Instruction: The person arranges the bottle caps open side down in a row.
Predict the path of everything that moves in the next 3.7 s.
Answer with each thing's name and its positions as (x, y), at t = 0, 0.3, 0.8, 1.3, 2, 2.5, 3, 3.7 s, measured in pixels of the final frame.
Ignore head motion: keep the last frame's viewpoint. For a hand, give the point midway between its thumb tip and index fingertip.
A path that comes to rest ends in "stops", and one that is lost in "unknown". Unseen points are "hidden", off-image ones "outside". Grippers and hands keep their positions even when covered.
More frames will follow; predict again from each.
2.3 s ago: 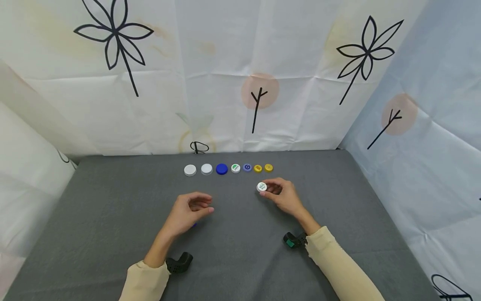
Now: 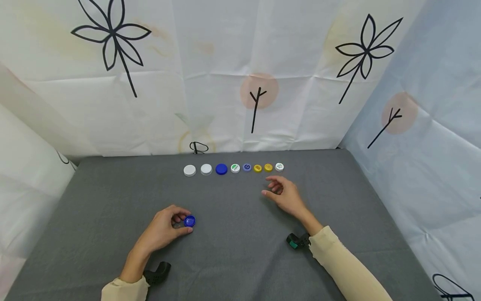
small blue bottle cap: (189, 221) (194, 218) (220, 209) (230, 208) (234, 207) (234, 204) stops
left hand: (189, 224) (194, 221) (219, 212) (230, 212) (230, 209) (229, 208) stops
right hand: (264, 187) (252, 199) (235, 209) (232, 212) (234, 209) (234, 207) stops

